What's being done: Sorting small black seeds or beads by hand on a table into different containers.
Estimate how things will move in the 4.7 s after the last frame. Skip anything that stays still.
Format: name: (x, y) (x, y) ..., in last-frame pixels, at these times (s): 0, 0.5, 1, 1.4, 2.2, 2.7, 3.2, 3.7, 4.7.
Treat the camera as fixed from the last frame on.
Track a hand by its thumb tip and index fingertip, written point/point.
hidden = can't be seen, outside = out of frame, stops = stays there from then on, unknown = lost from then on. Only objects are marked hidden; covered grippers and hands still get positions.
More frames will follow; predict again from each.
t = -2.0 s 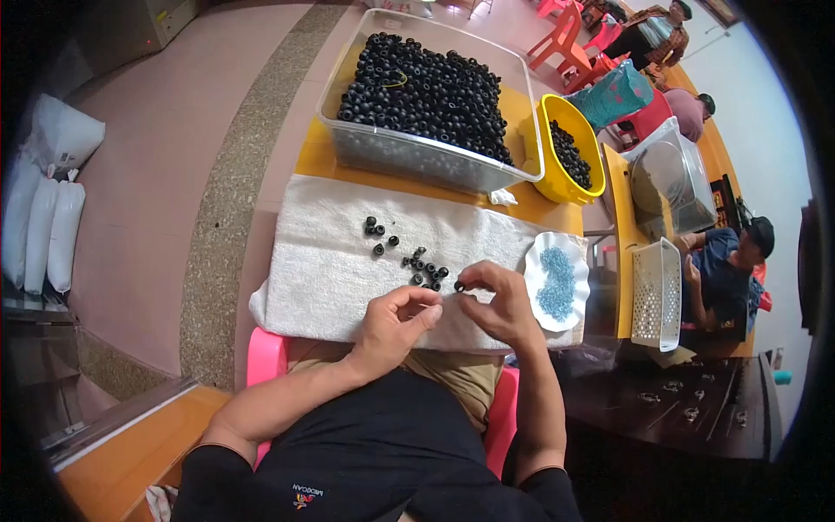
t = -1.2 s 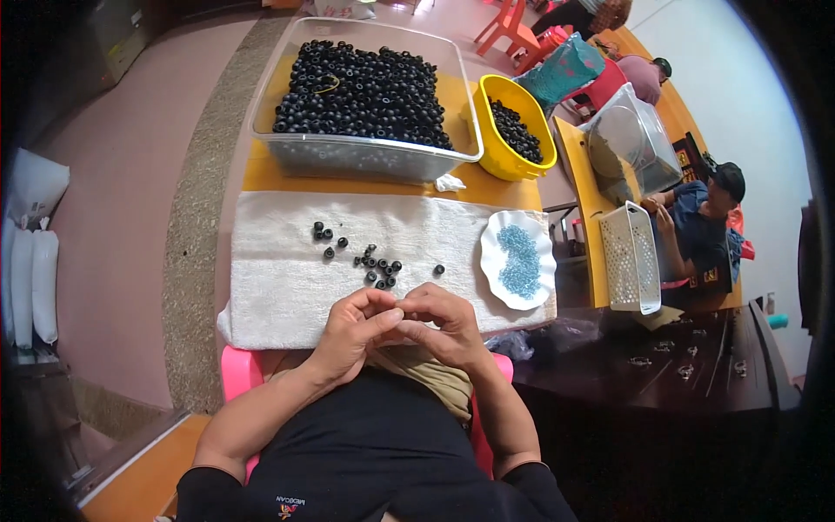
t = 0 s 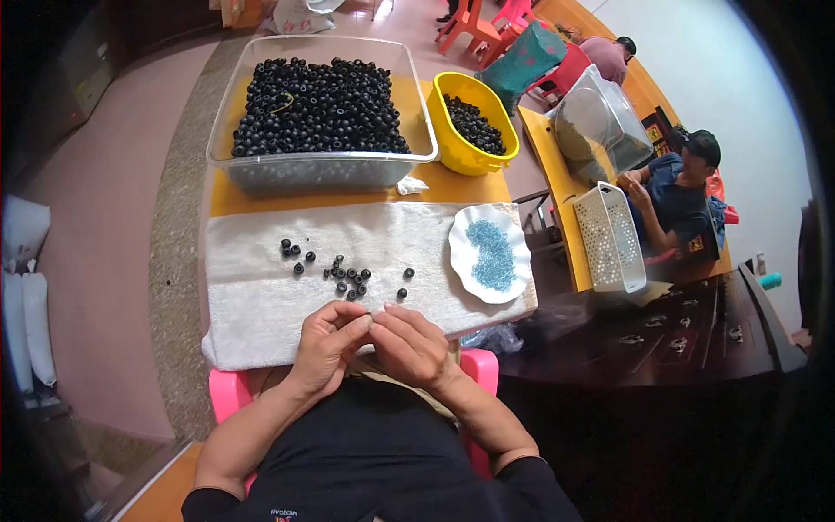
right hand: (378, 338)/(378, 322) (474, 261)/(474, 251) (474, 252)/(471, 248) (474, 258)/(471, 254) (475, 257)/(473, 249) (471, 255)/(467, 247) (470, 253)/(469, 250) (475, 252)/(473, 246) (478, 251)/(477, 242)

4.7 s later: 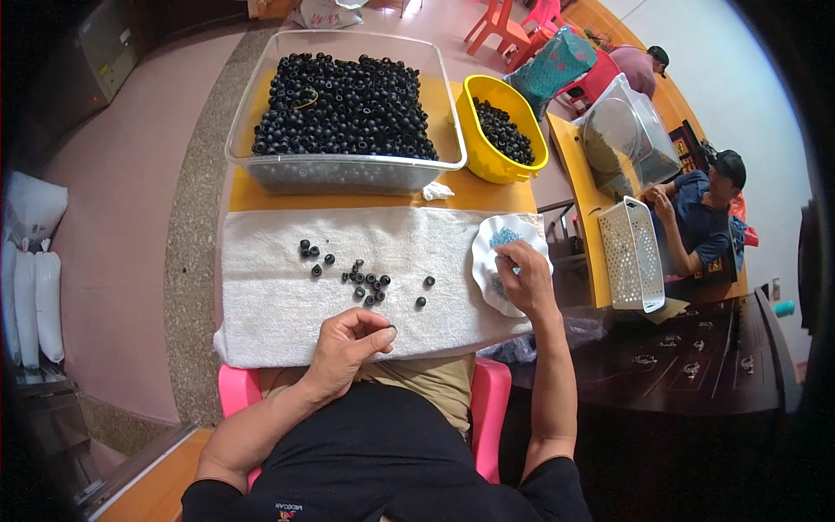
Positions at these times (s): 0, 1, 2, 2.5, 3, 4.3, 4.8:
left hand: (387, 334)/(386, 326) (497, 295)/(496, 298) (506, 287)/(503, 295) stops
right hand: (501, 261)/(501, 252) (496, 301)/(499, 293) (508, 291)/(504, 290) (504, 293)/(505, 286) (504, 295)/(506, 290) (503, 294)/(504, 289) (506, 297)/(511, 294)

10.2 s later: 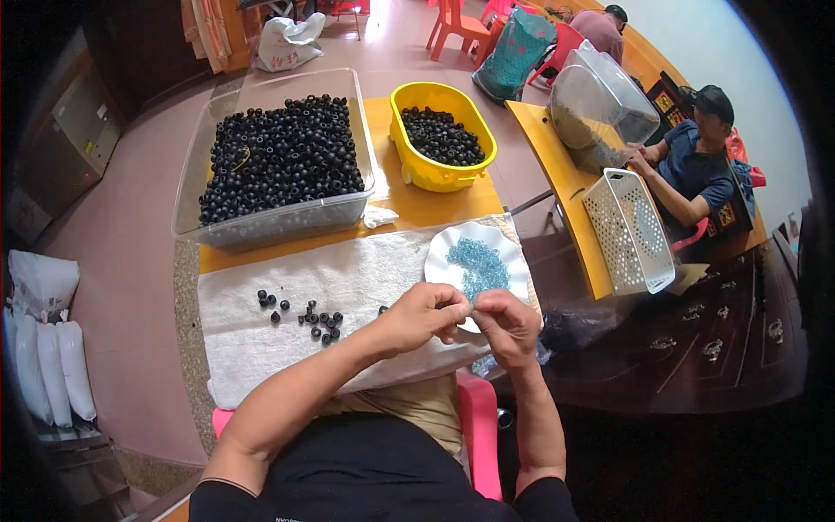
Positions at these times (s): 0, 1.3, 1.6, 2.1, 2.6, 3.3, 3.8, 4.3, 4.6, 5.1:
tiny light blue bead: (471, 308) (469, 313) (469, 326) (472, 327) (470, 326) (468, 319) hidden hidden hidden hidden
left hand: (468, 306)/(466, 316) (467, 310)/(466, 323) (465, 330)/(461, 331) (466, 331)/(462, 325) (463, 328)/(462, 327) (463, 321)/(458, 322) (459, 312)/(455, 315) (459, 307)/(457, 316) (448, 320)/(452, 330) (420, 330)/(427, 332)
right hand: (474, 313)/(478, 308) (472, 321)/(471, 315) (473, 334)/(472, 329) (478, 335)/(478, 329) (476, 335)/(474, 328) (474, 321)/(469, 322) (488, 295)/(489, 290) (466, 318)/(468, 303) (454, 327)/(452, 319) (445, 330)/(443, 326)

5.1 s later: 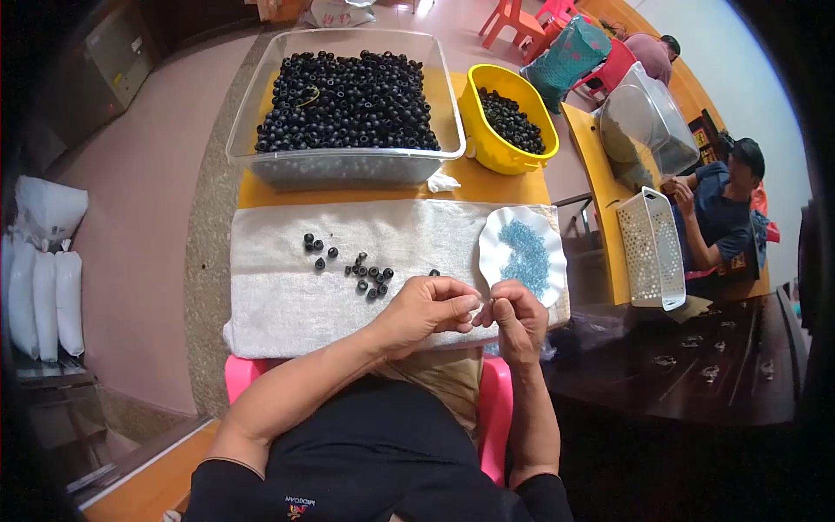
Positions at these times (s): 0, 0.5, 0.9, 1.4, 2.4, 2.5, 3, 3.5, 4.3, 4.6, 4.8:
round black bead: hidden hidden hidden (456, 317) hidden hidden hidden hidden (384, 305) (382, 303) (376, 299)
left hand: (474, 298)/(477, 302) (466, 305)/(473, 312) (462, 307)/(469, 310) (448, 317)/(454, 307) (436, 318)/(440, 310) (433, 317)/(436, 309) (420, 327)/(424, 319) (394, 324)/(397, 314) (376, 313)/(378, 303) (374, 312)/(375, 301) (370, 307)/(371, 296)
right hand: (494, 303)/(490, 299) (470, 313)/(469, 315) (476, 308)/(472, 315) (466, 315)/(462, 319) (446, 318)/(448, 313) (445, 319)/(447, 314) (433, 326)/(436, 323) (416, 327)/(413, 314) (379, 257)/(376, 253) (382, 257)/(384, 254) (394, 276)/(395, 274)

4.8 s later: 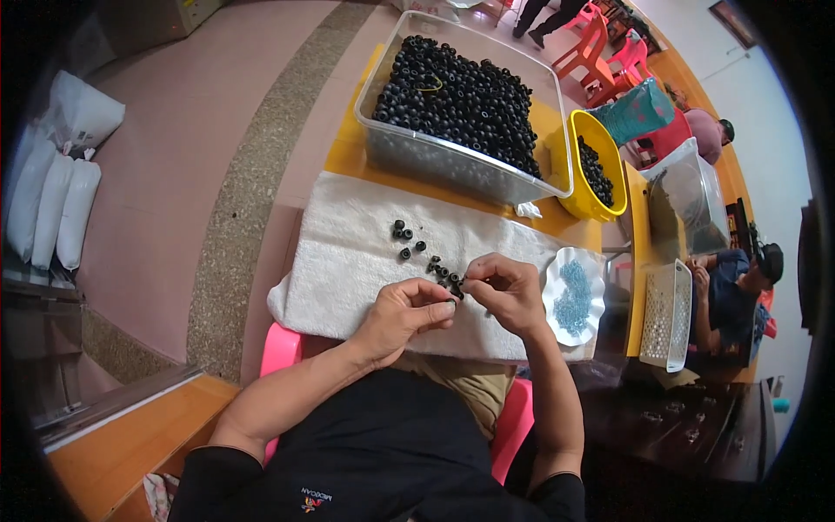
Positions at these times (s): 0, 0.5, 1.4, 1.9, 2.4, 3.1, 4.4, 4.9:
round black bead: (454, 303) (455, 310) (461, 316) (460, 314) (463, 315) (466, 318) (471, 327) (484, 329)
small black bead insert: (462, 282) (459, 305) (465, 316) (464, 312) (467, 313) hidden hidden hidden
left hand: (447, 308)/(449, 298) (451, 316)/(453, 306) (456, 325)/(458, 310) (456, 322)/(456, 311) (459, 321)/(460, 314) stops
right hand: (471, 284)/(472, 283) (464, 313)/(464, 309) (468, 322)/(468, 316) (466, 322)/(467, 312) (469, 320)/(470, 312) (470, 329)/(475, 314) (461, 329)/(486, 312) (478, 330)/(505, 312)

